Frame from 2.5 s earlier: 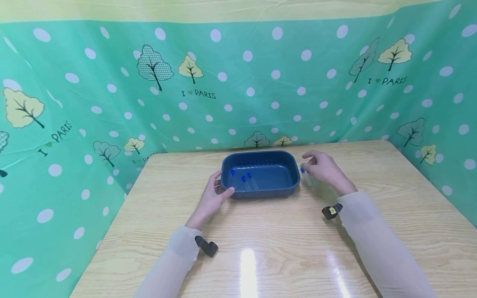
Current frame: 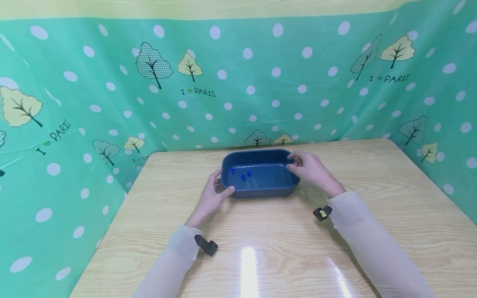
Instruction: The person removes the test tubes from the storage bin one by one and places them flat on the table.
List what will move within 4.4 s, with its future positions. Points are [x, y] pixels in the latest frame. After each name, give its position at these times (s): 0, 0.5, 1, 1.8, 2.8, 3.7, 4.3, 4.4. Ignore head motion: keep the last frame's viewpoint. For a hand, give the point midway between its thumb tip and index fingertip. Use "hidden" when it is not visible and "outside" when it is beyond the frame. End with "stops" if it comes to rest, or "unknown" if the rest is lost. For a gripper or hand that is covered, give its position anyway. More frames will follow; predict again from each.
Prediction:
right hand: [286, 162] [281, 163] [277, 165] [268, 169] [259, 172] [251, 173] [247, 174] [246, 174]

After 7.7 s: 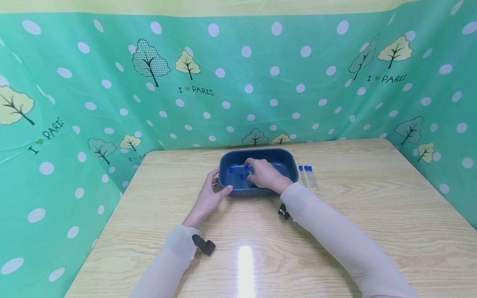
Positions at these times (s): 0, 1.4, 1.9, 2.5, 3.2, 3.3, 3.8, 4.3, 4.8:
clear test tube with blue cap: [250, 172] [257, 167] [260, 168] [264, 167] [266, 166] [267, 166] [270, 164] [272, 163] [275, 161]
right hand: [243, 171] [253, 166] [256, 166] [260, 164] [263, 163] [263, 162] [266, 160] unknown

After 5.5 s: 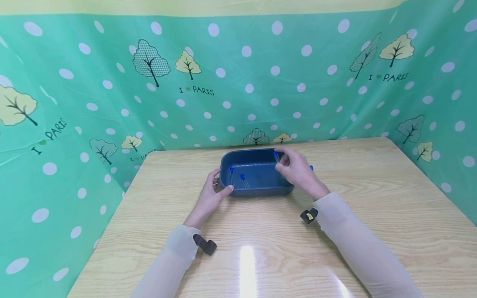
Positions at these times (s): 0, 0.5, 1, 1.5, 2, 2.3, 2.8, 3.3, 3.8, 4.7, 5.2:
clear test tube with blue cap: [278, 160] [281, 160] [283, 160] [287, 159] [290, 160] [292, 159] [294, 159] [297, 159] [301, 160] [304, 161] [307, 162]
right hand: [275, 157] [277, 157] [278, 157] [282, 156] [285, 155] [287, 155] [290, 156] [293, 156] [297, 157] [301, 158] [304, 159]

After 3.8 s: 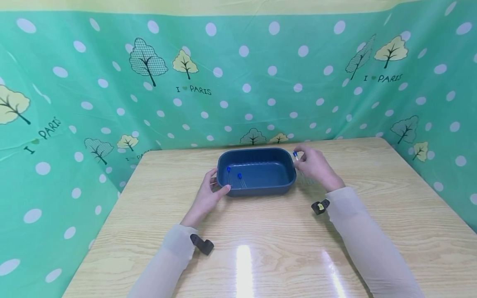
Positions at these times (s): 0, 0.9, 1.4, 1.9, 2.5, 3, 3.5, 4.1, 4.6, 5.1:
clear test tube with blue cap: [297, 160] [301, 160] [303, 162] [307, 164] [309, 165] [311, 167] [314, 169] [315, 172] stops
right hand: [294, 156] [298, 158] [300, 159] [303, 160] [305, 162] [309, 163] [311, 164] [312, 167] stops

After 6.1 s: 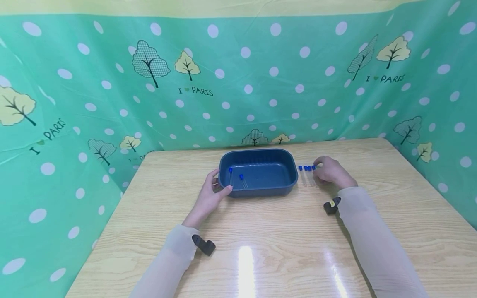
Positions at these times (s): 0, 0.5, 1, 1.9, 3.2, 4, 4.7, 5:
right hand: [315, 168] [315, 167] [314, 167] [309, 161] [304, 158] [298, 157] [290, 159] [287, 160]

